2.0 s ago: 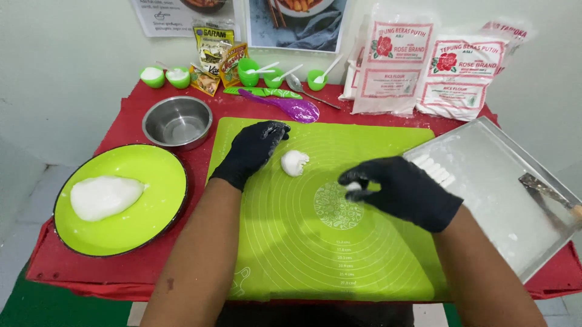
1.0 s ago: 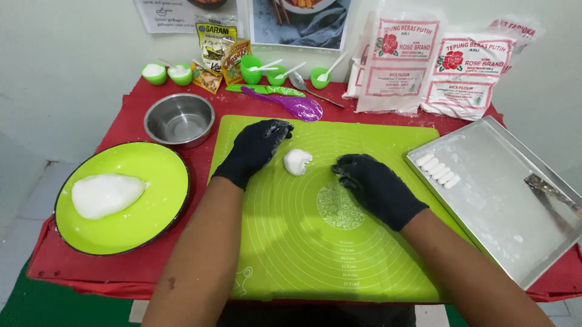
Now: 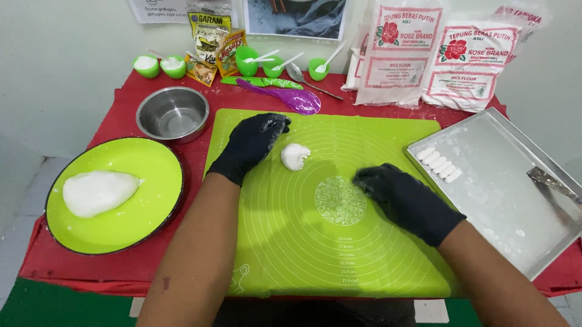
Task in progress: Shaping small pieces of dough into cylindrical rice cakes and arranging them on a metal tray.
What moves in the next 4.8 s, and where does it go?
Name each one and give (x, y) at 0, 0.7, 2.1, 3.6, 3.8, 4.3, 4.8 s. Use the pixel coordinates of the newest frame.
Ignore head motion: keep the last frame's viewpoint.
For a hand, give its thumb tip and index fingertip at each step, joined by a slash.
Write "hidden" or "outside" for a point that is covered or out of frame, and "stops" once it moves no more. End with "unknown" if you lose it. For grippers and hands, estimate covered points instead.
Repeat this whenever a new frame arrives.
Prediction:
right hand: (365, 194)/(358, 182) (360, 200)/(353, 191) (342, 205)/(337, 193) (352, 219)/(342, 186) (359, 208)/(342, 189) (335, 210)/(329, 197) (329, 240)/(319, 203)

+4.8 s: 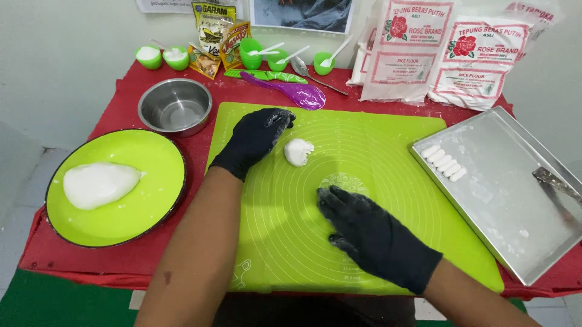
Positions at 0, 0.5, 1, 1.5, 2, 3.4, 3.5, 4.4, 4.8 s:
right hand: (332, 237)/(322, 199) (331, 238)/(322, 197) (330, 229)/(325, 193) (345, 205)/(334, 187) (339, 183)/(330, 174) (342, 183)/(339, 176) (340, 185)/(337, 177) (336, 188)/(338, 177) (343, 186)/(337, 175)

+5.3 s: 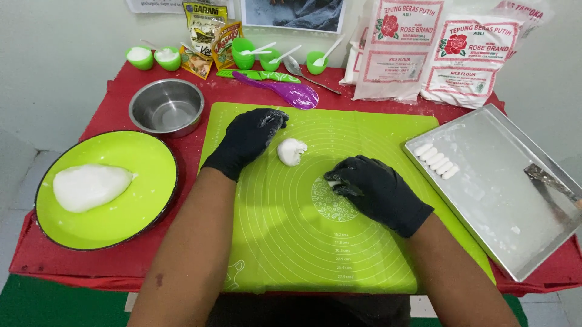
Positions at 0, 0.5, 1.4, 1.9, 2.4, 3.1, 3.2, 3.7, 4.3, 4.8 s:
small white dough piece: (334, 183) (333, 179) (331, 180) (336, 178) (341, 177) (336, 183) (338, 186) (349, 199) hidden hidden
right hand: (333, 190)/(331, 179) (338, 187)/(331, 176) (332, 200)/(328, 186) (339, 199)/(338, 187) (349, 184)/(342, 171) (338, 193)/(328, 169) (340, 204)/(330, 177) (357, 246)/(353, 200) (331, 221)/(326, 176) (349, 253)/(343, 205)

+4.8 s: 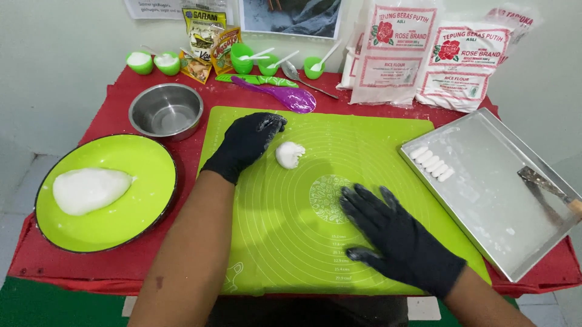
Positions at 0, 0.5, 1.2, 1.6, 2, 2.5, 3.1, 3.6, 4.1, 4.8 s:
small white dough piece: hidden hidden hidden (322, 178) (345, 206) (340, 205) (334, 204) hidden hidden (356, 226)
right hand: (346, 254)/(340, 207) (317, 226)/(311, 178) (334, 246)/(331, 195) (309, 199)/(308, 151) (359, 259)/(346, 221) (332, 242)/(325, 191) (341, 249)/(334, 201) (340, 258)/(333, 205) (316, 225)/(308, 177) (371, 232)/(349, 217)

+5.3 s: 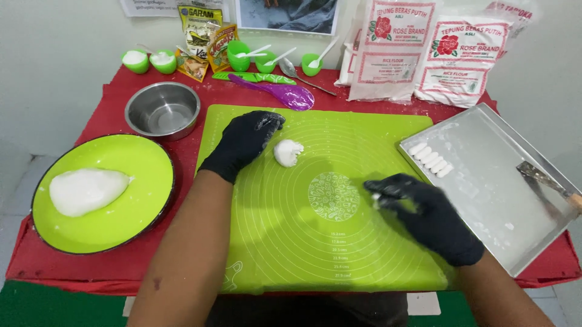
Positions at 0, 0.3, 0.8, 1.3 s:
small white dough piece: (376, 199) (459, 174) (457, 176) (454, 176)
right hand: (372, 206)/(369, 192) (464, 181)/(461, 157) (465, 180)/(464, 162) (459, 179)/(459, 165)

